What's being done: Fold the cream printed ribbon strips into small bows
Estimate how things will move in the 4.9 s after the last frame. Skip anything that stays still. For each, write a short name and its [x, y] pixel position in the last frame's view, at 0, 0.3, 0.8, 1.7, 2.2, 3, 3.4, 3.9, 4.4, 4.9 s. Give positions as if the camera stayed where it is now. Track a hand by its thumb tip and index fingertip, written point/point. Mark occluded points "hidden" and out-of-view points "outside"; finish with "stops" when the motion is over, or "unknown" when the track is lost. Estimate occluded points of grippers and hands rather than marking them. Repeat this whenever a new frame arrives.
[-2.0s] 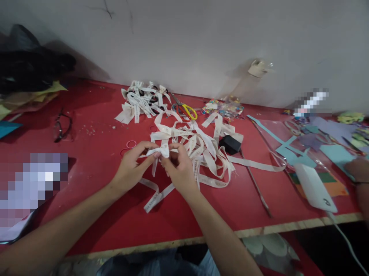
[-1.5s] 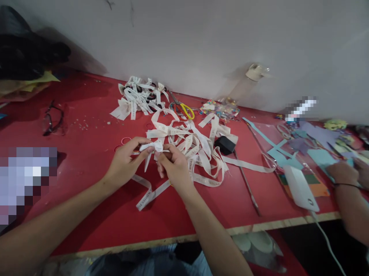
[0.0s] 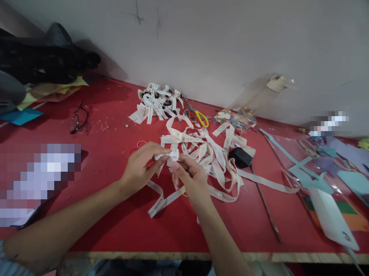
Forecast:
small cream ribbon bow: [170, 156] [173, 159] [179, 162] [175, 164] [174, 163] [177, 159] [179, 159] [177, 159] stops
left hand: [166, 158]/[171, 153] [169, 164]/[176, 161] [176, 173]/[175, 165] [175, 174]/[173, 173] [176, 171]/[170, 172] [176, 167]/[169, 167] [176, 171]/[174, 170] [177, 170]/[169, 169] [176, 173]/[174, 171] [177, 170]/[169, 173]
right hand: [175, 162]/[171, 161] [182, 160]/[179, 154] [184, 157]/[178, 155] [177, 159]/[171, 159] [178, 160]/[174, 161] [184, 158]/[180, 155] [187, 158]/[183, 151] [184, 158]/[181, 153] [184, 158]/[180, 153] [181, 157]/[178, 154]

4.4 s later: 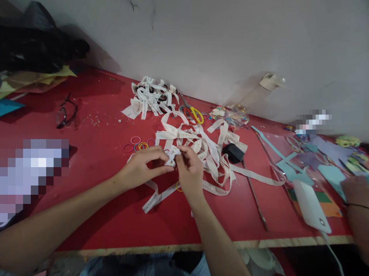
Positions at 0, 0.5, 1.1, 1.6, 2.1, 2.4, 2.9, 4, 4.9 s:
small cream ribbon bow: [172, 156] [171, 156] [172, 156] [169, 154] [165, 150] [166, 151] stops
left hand: [171, 168]/[168, 167] [172, 165]/[163, 169] [171, 165]/[168, 170] [167, 153]/[162, 162] [166, 152]/[159, 154] [166, 155]/[159, 156] [168, 157]/[159, 158] [169, 157]/[162, 159] [169, 157]/[164, 160]
right hand: [179, 154]/[175, 149] [176, 152]/[173, 150] [177, 151]/[172, 150] [174, 153]/[173, 158] [169, 154]/[168, 154] [171, 154]/[166, 154] [171, 152]/[167, 156] stops

